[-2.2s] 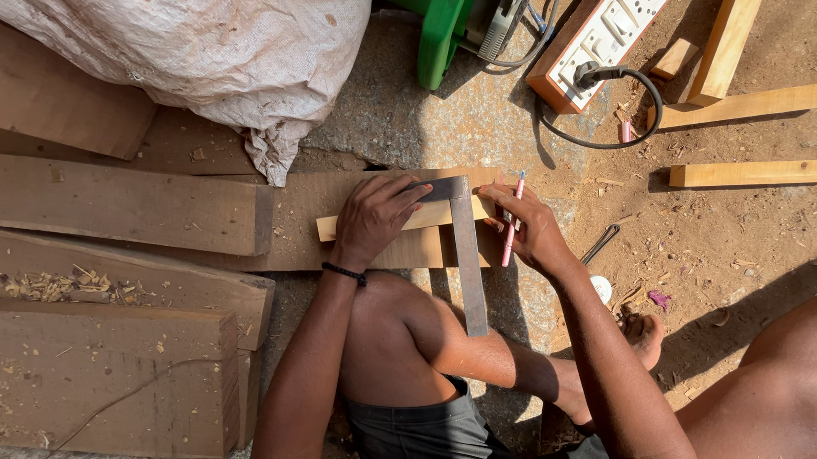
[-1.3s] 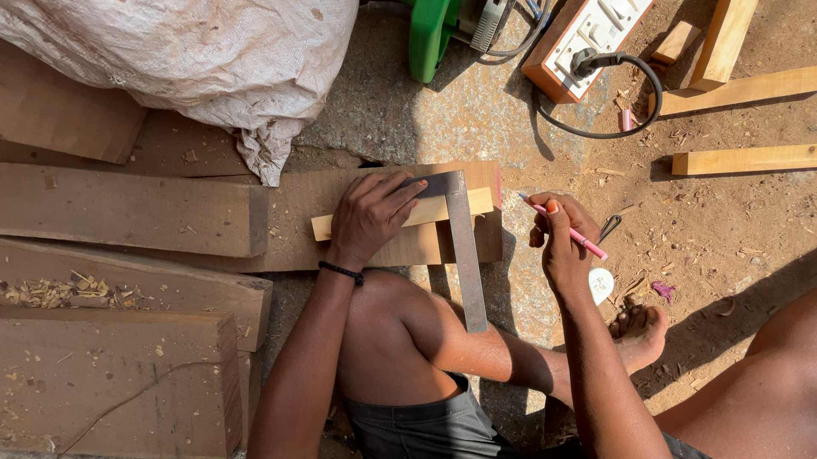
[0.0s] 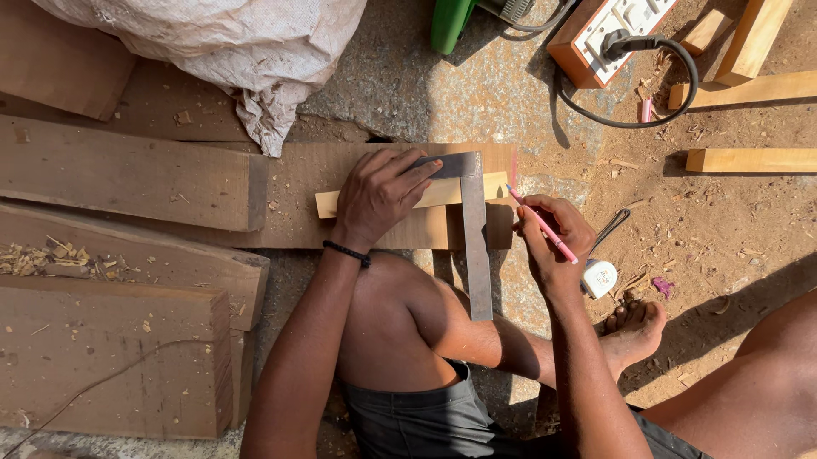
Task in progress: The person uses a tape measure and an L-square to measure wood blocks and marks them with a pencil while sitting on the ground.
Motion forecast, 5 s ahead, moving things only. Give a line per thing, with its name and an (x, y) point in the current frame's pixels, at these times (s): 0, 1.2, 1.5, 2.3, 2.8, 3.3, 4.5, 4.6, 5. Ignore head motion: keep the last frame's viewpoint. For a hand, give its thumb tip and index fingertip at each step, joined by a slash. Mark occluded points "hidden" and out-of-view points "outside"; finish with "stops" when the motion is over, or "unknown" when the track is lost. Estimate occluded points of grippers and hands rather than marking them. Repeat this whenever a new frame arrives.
metal L-square: (475, 214) (472, 214) (470, 201) (661, 339) (688, 352) (694, 338) (499, 258) (479, 221) (475, 205)
pink pencil: (544, 226) (584, 256) (529, 284) (689, 385) (718, 397) (712, 386) (598, 267) (600, 246) (521, 189)
pale wood block: (412, 195) (410, 194) (412, 195) (407, 195) (452, 190) (447, 169) (412, 204) (416, 206) (406, 193)
left hand: (428, 185)/(434, 164) (425, 183)/(418, 165) (423, 181)/(407, 169) (473, 234)/(472, 169) (435, 174)/(471, 160) (437, 170)/(459, 150) (460, 225)/(445, 189) (434, 191)/(415, 157) (433, 181)/(433, 140)
right hand: (526, 212)/(526, 201) (580, 239)/(568, 215) (513, 271)/(504, 261) (664, 362)/(655, 355) (689, 372)/(690, 362) (688, 359)/(677, 346) (577, 242)/(568, 221) (563, 231)/(573, 203) (494, 201)/(495, 168)

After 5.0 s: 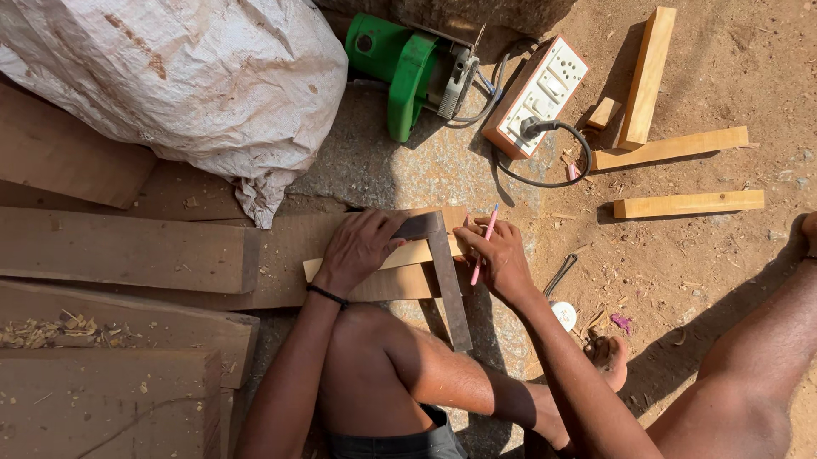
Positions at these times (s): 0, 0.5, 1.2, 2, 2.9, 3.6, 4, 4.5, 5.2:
pink pencil: (484, 247) (486, 239) (478, 242) (474, 232) (540, 245) (542, 255) (514, 240) (490, 245) (489, 245)
left hand: (407, 245)/(405, 212) (407, 270)/(413, 234) (406, 267)/(416, 221) (400, 244)/(417, 222) stops
right hand: (463, 259)/(460, 231) (462, 256)/(458, 224) (455, 248)/(458, 219) (457, 251)/(461, 218) (543, 237)/(535, 244) (541, 238)/(524, 245) (502, 233)/(502, 214) (460, 250)/(472, 231) (462, 245)/(472, 227)

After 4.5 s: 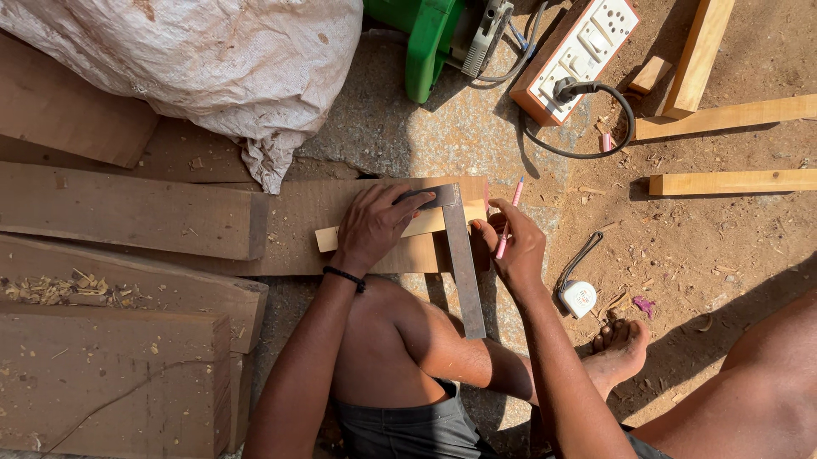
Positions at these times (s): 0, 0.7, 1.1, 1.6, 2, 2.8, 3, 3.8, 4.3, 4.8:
pink pencil: (509, 219) (507, 218) (508, 216) (509, 216) (507, 215) (519, 223) (499, 231) (510, 232) (512, 241) (507, 225)
right hand: (477, 223)/(491, 203) (479, 218)/(491, 199) (478, 217)/(489, 199) (479, 219)/(490, 201) (479, 218)/(489, 201) (506, 211)/(498, 202) (486, 220)/(481, 209) (497, 223)/(496, 212) (497, 228)/(493, 225) (493, 213)/(487, 209)

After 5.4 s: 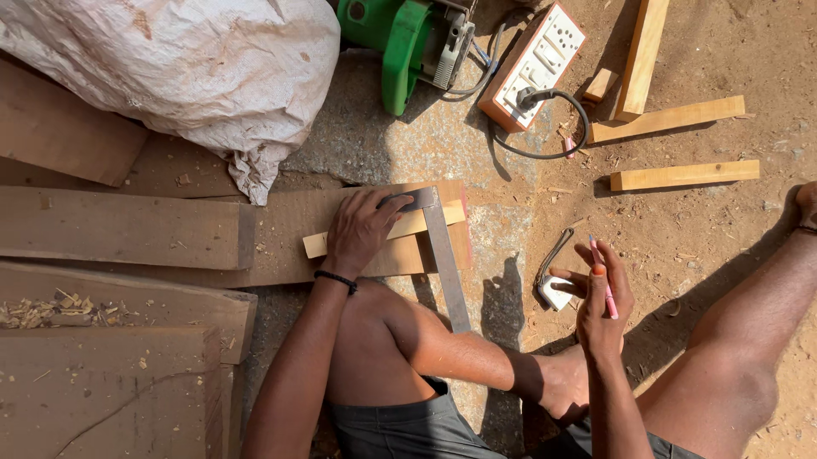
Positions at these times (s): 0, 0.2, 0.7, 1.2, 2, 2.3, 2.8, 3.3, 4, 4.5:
metal L-square: (440, 242) (439, 239) (521, 326) (512, 339) (511, 333) (514, 346) stops
pink pencil: (604, 279) (642, 343) (662, 295) (696, 212) (661, 168) (656, 303) (581, 402) (566, 403) (536, 392) (557, 394)
pale wood block: (643, 51) (643, 51) (643, 51) (643, 51) (662, 72) (650, 182) (507, 302) (470, 283) (457, 276) (460, 274)
left hand: (399, 216)/(407, 193) (397, 216)/(399, 197) (465, 287)/(446, 279) (485, 315)/(472, 296) (484, 305)/(469, 294) (481, 305)/(468, 294) (467, 303)/(480, 252) (461, 293)/(456, 256) (468, 295)/(450, 261) (472, 293)/(456, 261)
right hand: (602, 265)/(600, 240) (649, 326)/(629, 299) (662, 284)/(662, 260) (690, 192)/(672, 190) (627, 160)/(650, 167) (625, 276)/(655, 266) (531, 393)/(548, 368) (510, 404)/(532, 367) (507, 388)/(508, 390) (526, 372)/(517, 392)

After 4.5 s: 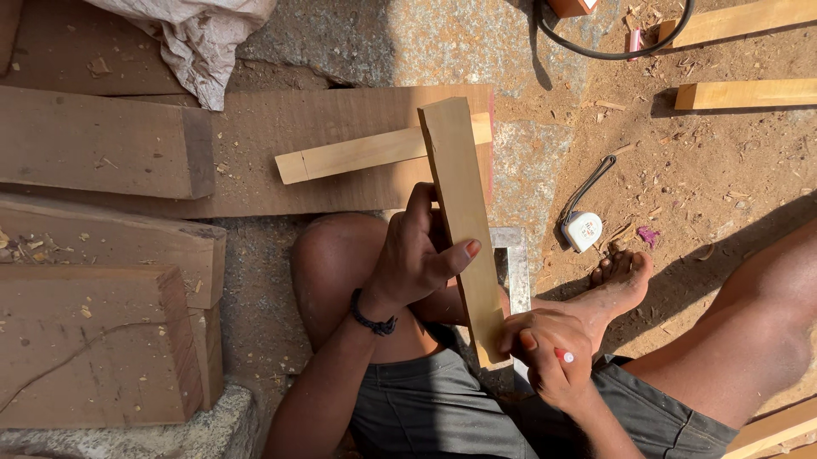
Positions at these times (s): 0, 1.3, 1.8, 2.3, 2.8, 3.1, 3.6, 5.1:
pink pencil: (560, 354) (535, 311) (544, 314) (531, 308) (600, 288) (580, 290) (593, 306) (518, 223)
pale wood block: (383, 148) (383, 148) (383, 148) (383, 148) (379, 141) (432, 132) (452, 183) (452, 196)
pale wood block: (465, 232) (488, 249) (470, 242) (474, 235) (588, 193) (571, 192) (538, 204) (613, 184)
left hand: (474, 243)/(454, 198) (485, 296)/(472, 247) (474, 261)/(475, 206) (468, 253)/(484, 207) (362, 171)/(337, 115) (403, 177)/(392, 140) (398, 173)/(403, 97) (433, 130)/(417, 102)
right hand: (529, 332)/(513, 346) (492, 314)/(495, 279) (559, 327)/(497, 284) (523, 336)/(493, 320) (579, 273)/(562, 280) (560, 282)/(542, 274) (586, 292)/(559, 307) (486, 203)/(487, 189)

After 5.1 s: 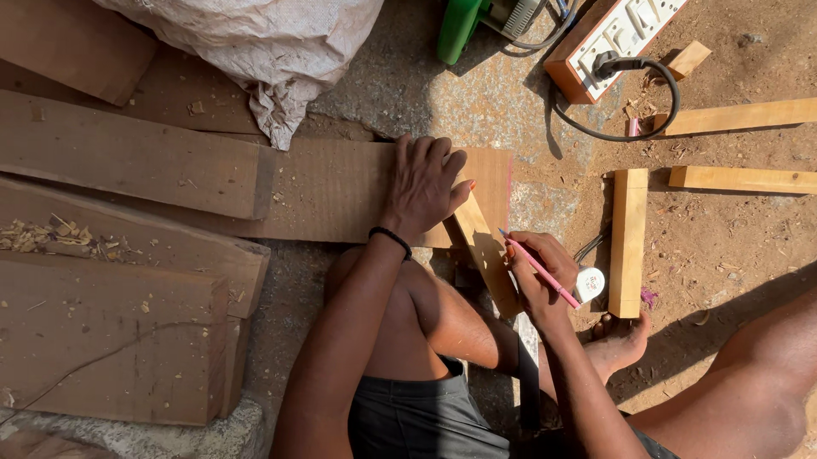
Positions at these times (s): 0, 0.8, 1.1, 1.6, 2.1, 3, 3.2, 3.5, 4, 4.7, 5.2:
pink pencil: (541, 270) (529, 274) (535, 298) (644, 332) (645, 282) (637, 300) (628, 306) (628, 297) (547, 281) (541, 274) (705, 271)
pale wood block: (481, 242) (475, 240) (479, 240) (482, 248) (511, 246) (486, 246) (478, 252) (502, 249) (502, 247) (493, 246) (734, 178)
pale wood block: (628, 242) (628, 242) (628, 242) (628, 242) (625, 230) (596, 233) (587, 240) (590, 229) (503, 231) (497, 233) (702, 185)
left hand: (468, 185)/(458, 161) (472, 186)/(458, 161) (472, 185)/(457, 161) (474, 183)/(460, 148) (496, 197)/(474, 188) (449, 237)/(470, 191) (437, 237)/(468, 191) (463, 245)/(496, 170) (467, 250)/(512, 188) (458, 213)/(499, 189) (470, 165)/(454, 118)
right hand: (513, 250)/(514, 238) (496, 251)/(498, 245) (495, 273)/(504, 272) (641, 291)/(640, 277) (610, 268)/(656, 254) (598, 289)/(626, 269) (591, 292)/(618, 272) (590, 286)/(614, 264) (517, 272)/(546, 243) (510, 289)/(508, 250) (666, 252)/(714, 232)

